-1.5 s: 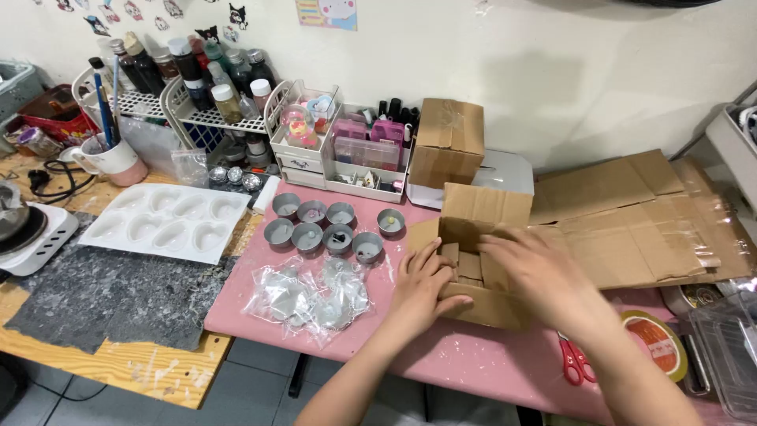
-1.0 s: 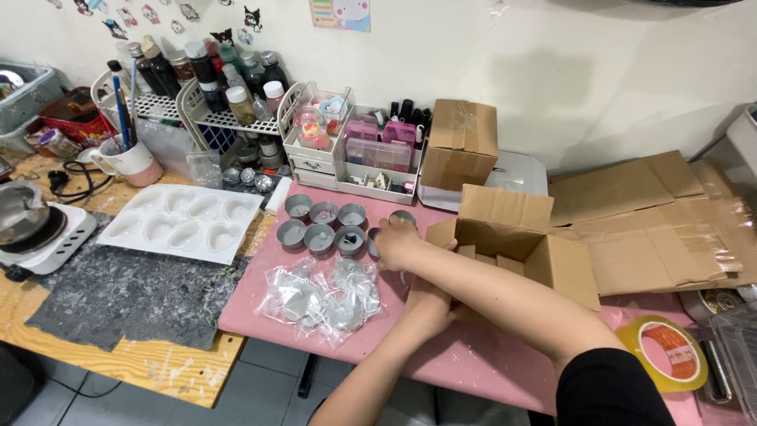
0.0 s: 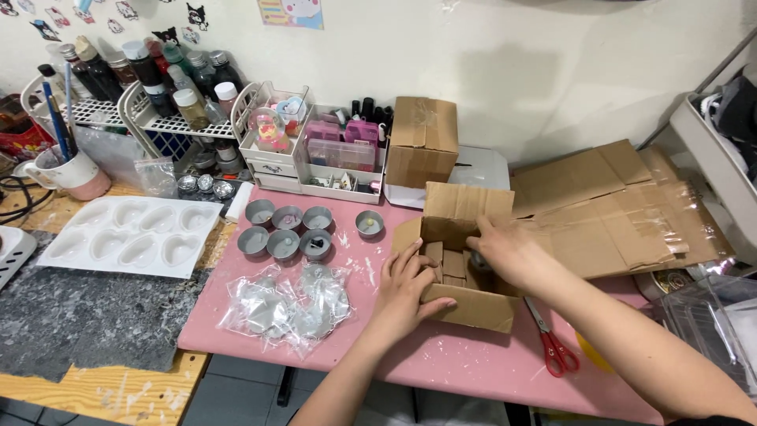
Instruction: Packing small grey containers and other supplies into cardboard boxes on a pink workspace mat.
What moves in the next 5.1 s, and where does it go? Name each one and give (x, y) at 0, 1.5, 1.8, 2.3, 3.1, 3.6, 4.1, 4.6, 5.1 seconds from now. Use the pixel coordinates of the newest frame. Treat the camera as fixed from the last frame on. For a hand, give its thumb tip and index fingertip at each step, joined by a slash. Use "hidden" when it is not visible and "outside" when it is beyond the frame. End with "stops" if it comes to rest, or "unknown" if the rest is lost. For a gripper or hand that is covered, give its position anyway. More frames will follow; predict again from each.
grey cup with yellow bit: (369, 225) (472, 247) (479, 279) (484, 282) (493, 286) stops
clear bag with grey disc: (319, 282) (319, 282) (319, 282) (319, 282) (319, 282) (319, 282) (322, 282) (326, 278) (370, 263)
left hand: (452, 304)/(431, 285) (454, 304)/(433, 280) (453, 304)/(431, 281) (455, 304)/(431, 284) (454, 305)/(434, 267) (386, 312)/(365, 276) (343, 314)/(339, 301) (346, 315)/(345, 302) (352, 249)/(360, 238)
right hand: (490, 264)/(473, 245) (485, 266)/(456, 228) (494, 280)/(465, 271) (500, 286)/(464, 279) (509, 265)/(498, 232) (508, 270)/(520, 250) (517, 268)/(523, 256) (519, 267)/(523, 261) (518, 269)/(514, 262)

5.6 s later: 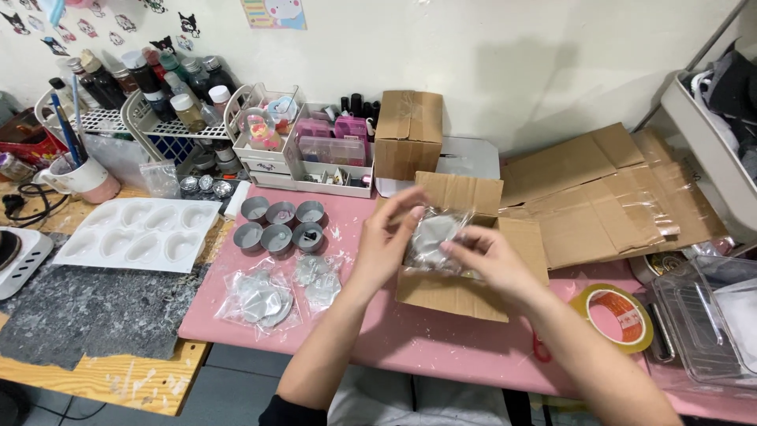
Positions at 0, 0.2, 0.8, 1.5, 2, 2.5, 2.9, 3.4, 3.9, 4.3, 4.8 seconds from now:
clear bag with grey disc: (435, 238) (454, 228) (424, 254) (420, 259) (420, 259) (420, 259) hidden hidden hidden hidden hidden
clear bag with grey disc: (318, 273) (318, 273) (312, 275) (314, 272) (366, 243) (440, 245) (428, 257) (425, 254) hidden hidden hidden
left hand: (416, 209)/(421, 194) (369, 228)/(371, 210) (335, 308)/(326, 281) (329, 287)/(329, 278) (341, 218)/(341, 213) (370, 220)/(367, 207) (374, 227)/(366, 209) (378, 232)/(364, 203) (415, 268)/(415, 229) (413, 327)/(431, 258) (417, 284)/(427, 263)
right hand: (448, 249)/(439, 242) (462, 233)/(463, 226) (435, 250)/(445, 255) (440, 245)/(447, 246) (426, 252)/(418, 231) (455, 235)/(457, 230) (452, 257)/(451, 232) (506, 235)/(515, 207) (512, 261)/(550, 217) (491, 337)/(472, 249) (489, 294)/(476, 254)

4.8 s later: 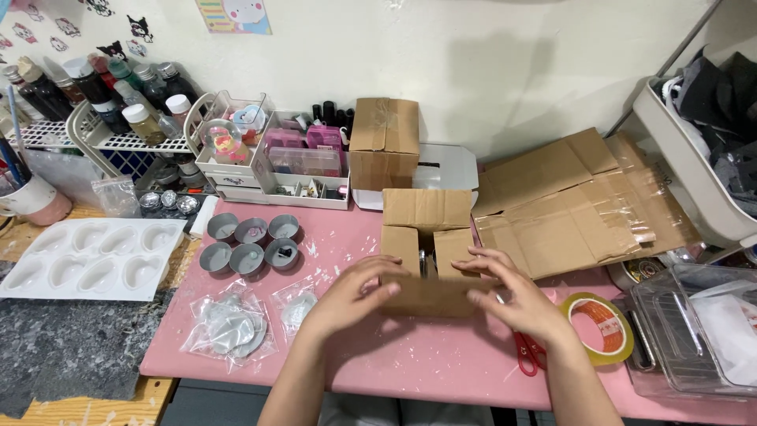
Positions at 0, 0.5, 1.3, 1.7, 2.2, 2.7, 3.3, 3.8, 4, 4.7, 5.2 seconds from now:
small cardboard box: (428, 263) (424, 253) (429, 267) (428, 268) (425, 276) (429, 275) (427, 274) (426, 276) (424, 278) (429, 280) (430, 281)
left hand: (401, 305)/(411, 281) (411, 268)/(387, 202) (409, 261)/(410, 232) (399, 242)/(412, 239) (418, 275)/(413, 249) (415, 280)/(416, 241) (412, 276)/(411, 236) (413, 277)/(408, 236) (413, 283)/(407, 236) (414, 292)/(408, 236) (400, 279)/(385, 231)
right hand: (476, 310)/(460, 268) (446, 267)/(469, 203) (452, 270)/(443, 240) (452, 264)/(441, 239) (443, 283)/(429, 257) (434, 301)/(429, 279) (409, 308)/(413, 291) (406, 316)/(411, 289) (439, 310)/(434, 291) (435, 311)/(432, 293) (449, 322)/(483, 252)

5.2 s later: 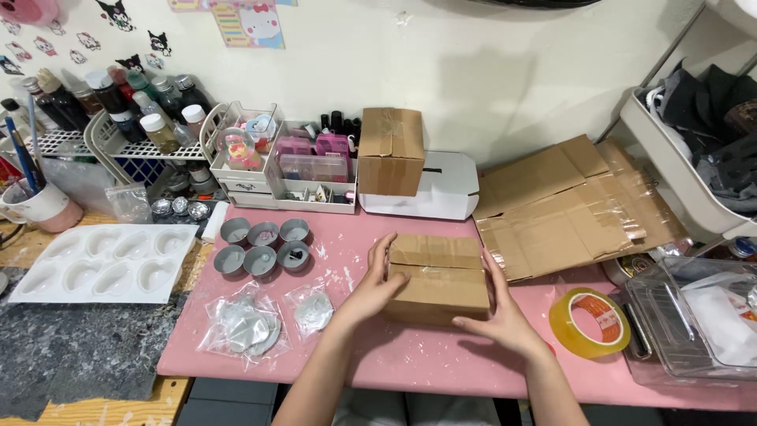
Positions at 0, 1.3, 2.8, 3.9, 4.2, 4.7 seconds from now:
small cardboard box: (436, 279) (452, 294) (467, 154) (460, 113) stops
left hand: (407, 278)/(392, 232) (424, 272)/(398, 240) (435, 229)/(434, 209) (489, 310)/(495, 282) (489, 309)/(493, 275) (488, 290)/(481, 255)
right hand: (456, 318)/(486, 250) (445, 297)/(439, 276) (448, 206)/(482, 198) (524, 273)/(550, 264) (534, 261)/(562, 261) (549, 260)/(554, 253)

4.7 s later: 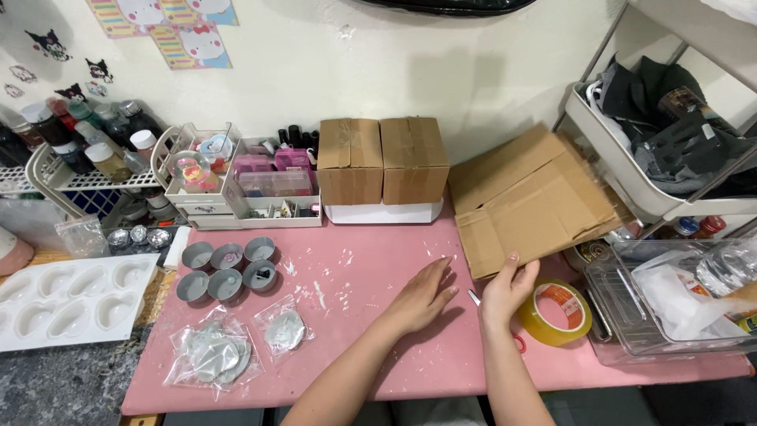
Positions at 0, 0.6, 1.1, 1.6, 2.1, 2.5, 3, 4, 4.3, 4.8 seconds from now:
foldable brown cardboard box: (529, 201) (376, 220) (369, 232) (398, 229) (409, 245) (380, 271) (415, 208) (430, 202) (419, 206) (399, 216)
left hand: (456, 290)/(447, 256) (414, 260)/(421, 241) (349, 258)/(377, 247) (328, 250)/(362, 247) (370, 277)/(368, 250) (342, 274)/(347, 250) (331, 255)/(330, 225) (373, 283)/(366, 211) (368, 277)/(360, 212) (354, 242)/(332, 202)
right hand: (512, 255)/(517, 248) (434, 295)/(413, 282) (419, 274)/(470, 236) (460, 260)/(475, 241) (467, 262)/(479, 244) (477, 259)/(473, 249) (534, 232)/(523, 212) (471, 244)/(455, 227) (468, 235)/(449, 231) (436, 301)/(445, 234)

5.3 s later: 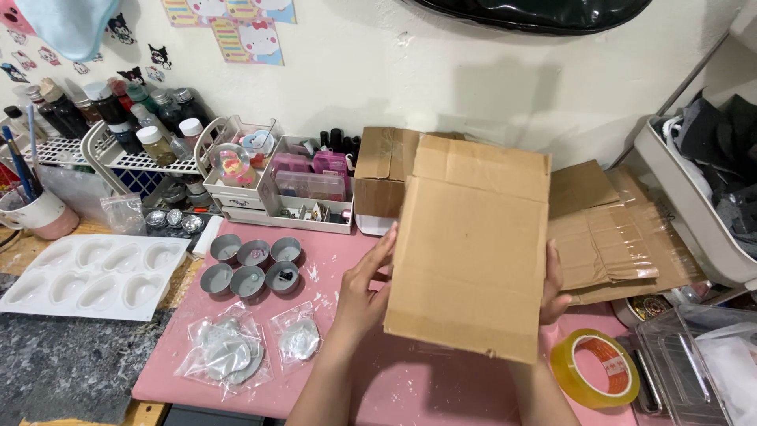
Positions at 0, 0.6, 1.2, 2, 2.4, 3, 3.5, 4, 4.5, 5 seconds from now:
foldable brown cardboard box: (470, 246) (487, 268) (433, 302) (432, 298) (434, 298) (428, 294) stops
left hand: (393, 279)/(391, 230) (402, 313)/(393, 265) (395, 295)/(378, 250) (390, 321)/(391, 303) (394, 297)/(393, 274) (392, 282)/(390, 269) (395, 283)/(391, 241) (393, 289)/(418, 268) (406, 292)/(420, 259) (415, 284)/(414, 249)
right hand: (568, 300)/(525, 279) (562, 342)/(588, 323) (469, 278)/(485, 248) (478, 268)/(474, 250) (482, 263)/(491, 248) (466, 303)/(458, 275) (464, 290)/(466, 283) (463, 297)/(443, 279) (450, 292)/(437, 265) (453, 292)/(441, 263)

